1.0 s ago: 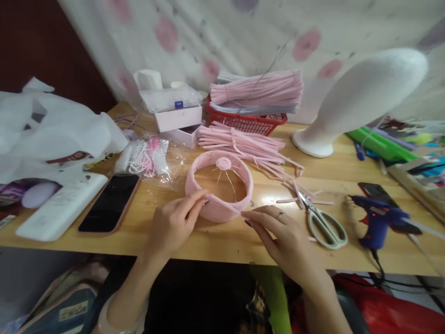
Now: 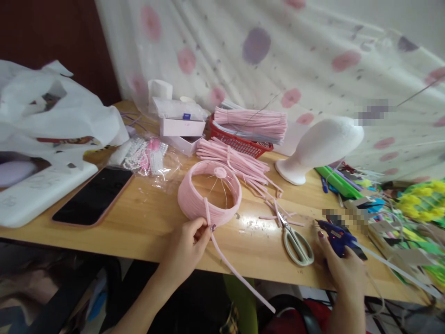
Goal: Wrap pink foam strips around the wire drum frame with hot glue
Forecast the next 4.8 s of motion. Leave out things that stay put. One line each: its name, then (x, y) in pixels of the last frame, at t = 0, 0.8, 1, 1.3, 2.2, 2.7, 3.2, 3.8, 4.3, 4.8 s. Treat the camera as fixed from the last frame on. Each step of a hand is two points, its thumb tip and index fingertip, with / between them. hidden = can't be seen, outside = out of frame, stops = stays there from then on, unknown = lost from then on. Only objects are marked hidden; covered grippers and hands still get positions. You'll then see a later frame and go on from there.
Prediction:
blue hot glue gun: (339, 238) (267, 234) (264, 233) (264, 232) (264, 234) (264, 235) (279, 226) (275, 224) stops
right hand: (318, 234)/(326, 248) (254, 235)/(259, 248) (255, 236)/(260, 248) (253, 234)/(260, 247) (252, 237)/(257, 246) (251, 239)/(256, 243) (266, 225)/(267, 236) (262, 222)/(267, 238) (262, 221)/(264, 232) (261, 221)/(263, 232)

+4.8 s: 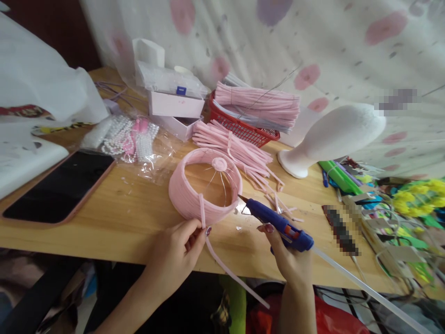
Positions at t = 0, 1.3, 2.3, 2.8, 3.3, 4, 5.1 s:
pink-wrapped wire drum frame: (206, 186) (206, 187) (218, 191) (216, 193) (210, 194) (214, 191) (218, 200)
pink foam strip: (225, 267) (221, 263) (237, 210) (238, 214) (231, 211) (231, 214) (225, 225)
blue hot glue gun: (280, 225) (332, 230) stops
left hand: (205, 230)/(202, 244) (210, 231)/(204, 245) (209, 171)/(232, 169) (211, 174)/(235, 180) (205, 174)/(233, 184) (210, 215)/(218, 206) (194, 229)/(211, 214)
right hand: (263, 222)/(263, 232) (347, 267)/(349, 272) (255, 219)/(236, 213) (259, 222)/(236, 217) (255, 215)/(229, 214) (251, 213)/(228, 216) (245, 232)/(223, 229)

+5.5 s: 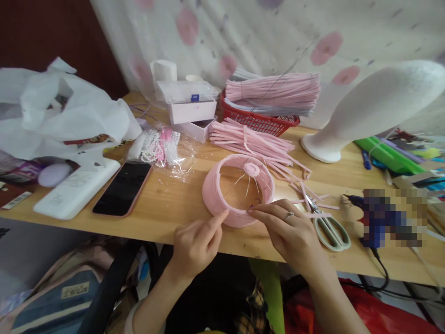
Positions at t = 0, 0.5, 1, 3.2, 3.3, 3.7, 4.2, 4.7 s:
pink foam strip: (248, 212) (247, 212) (246, 211) (261, 213) stops
blue hot glue gun: (377, 218) (377, 218) (377, 218) (394, 229) (380, 229) (319, 229) stops
left hand: (212, 220)/(227, 211) (207, 205)/(220, 192) (200, 210)/(217, 191) (237, 230)/(257, 209) stops
right hand: (267, 217)/(247, 214) (267, 216)/(248, 215) (264, 214)/(247, 214) (355, 217)/(359, 221) unknown

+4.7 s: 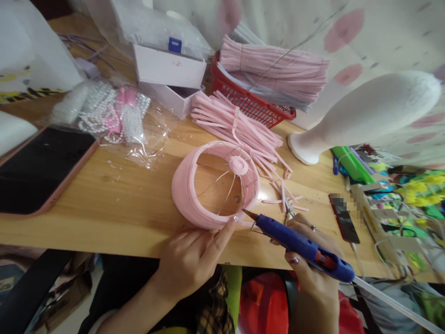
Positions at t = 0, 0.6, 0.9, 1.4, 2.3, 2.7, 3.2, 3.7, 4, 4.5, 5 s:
pink-wrapped wire drum frame: (216, 185) (215, 185) (215, 186) (215, 186) (215, 186) (215, 186) (216, 187) (223, 190) (224, 193) (214, 195) (208, 203)
pink foam strip: (238, 220) (237, 223) (237, 223) (237, 223) (237, 223) (236, 223) (236, 222) (239, 226) (234, 221) (232, 224) (226, 230)
blue hot glue gun: (302, 248) (318, 235) (310, 232) (311, 232) (310, 230) (331, 228) (347, 227) (348, 233) stops
left hand: (211, 236)/(236, 220) (212, 236)/(237, 220) (211, 234)/(233, 220) (211, 236)/(235, 219) (211, 236)/(235, 219) (211, 237)/(235, 220) (213, 235)/(235, 221) (199, 241)/(218, 226) (204, 188)/(229, 149) (212, 169)/(244, 173) (208, 173)/(237, 189)
right hand: (282, 249)/(278, 245) (299, 234)/(287, 235) (294, 229)/(290, 239) (292, 228)/(291, 240) (291, 228)/(283, 232) unknown

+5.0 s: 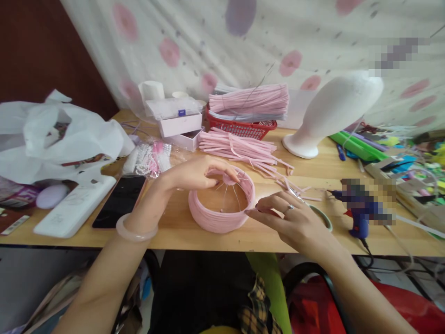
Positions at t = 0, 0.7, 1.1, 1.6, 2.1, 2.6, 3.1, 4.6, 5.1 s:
pink-wrapped wire drum frame: (222, 199) (220, 196) (220, 197) (219, 197) (217, 199) (217, 197) (225, 196) (229, 193) (230, 192)
left hand: (218, 180)/(238, 185) (209, 225)/(214, 211) (209, 226)/(214, 210) (210, 228)/(216, 208) (198, 226)/(180, 200) (212, 223)/(192, 196) (213, 215)/(199, 189) (207, 173)/(207, 180) (147, 165)/(133, 164)
right hand: (269, 212)/(246, 211) (264, 201)/(242, 206) (263, 203)/(240, 208) (263, 203)/(243, 207) (261, 203)/(244, 207) (257, 204)/(243, 208) (259, 207)/(244, 208) stops

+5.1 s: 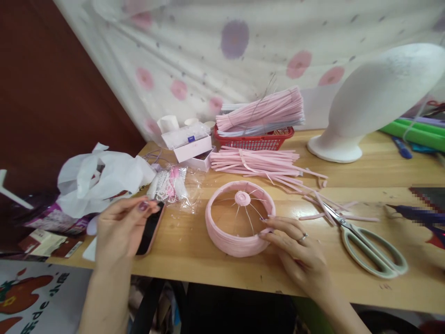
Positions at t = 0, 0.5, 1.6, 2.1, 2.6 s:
pink-wrapped wire drum frame: (241, 218) (240, 220) (241, 233) (244, 232) (240, 220)
left hand: (152, 201)/(144, 200) (117, 222)/(107, 231) (198, 193)/(204, 184) unknown
right hand: (281, 238)/(261, 235) (280, 239)/(261, 236) (274, 252)/(258, 243) (275, 243)/(258, 237) (274, 238)/(259, 233)

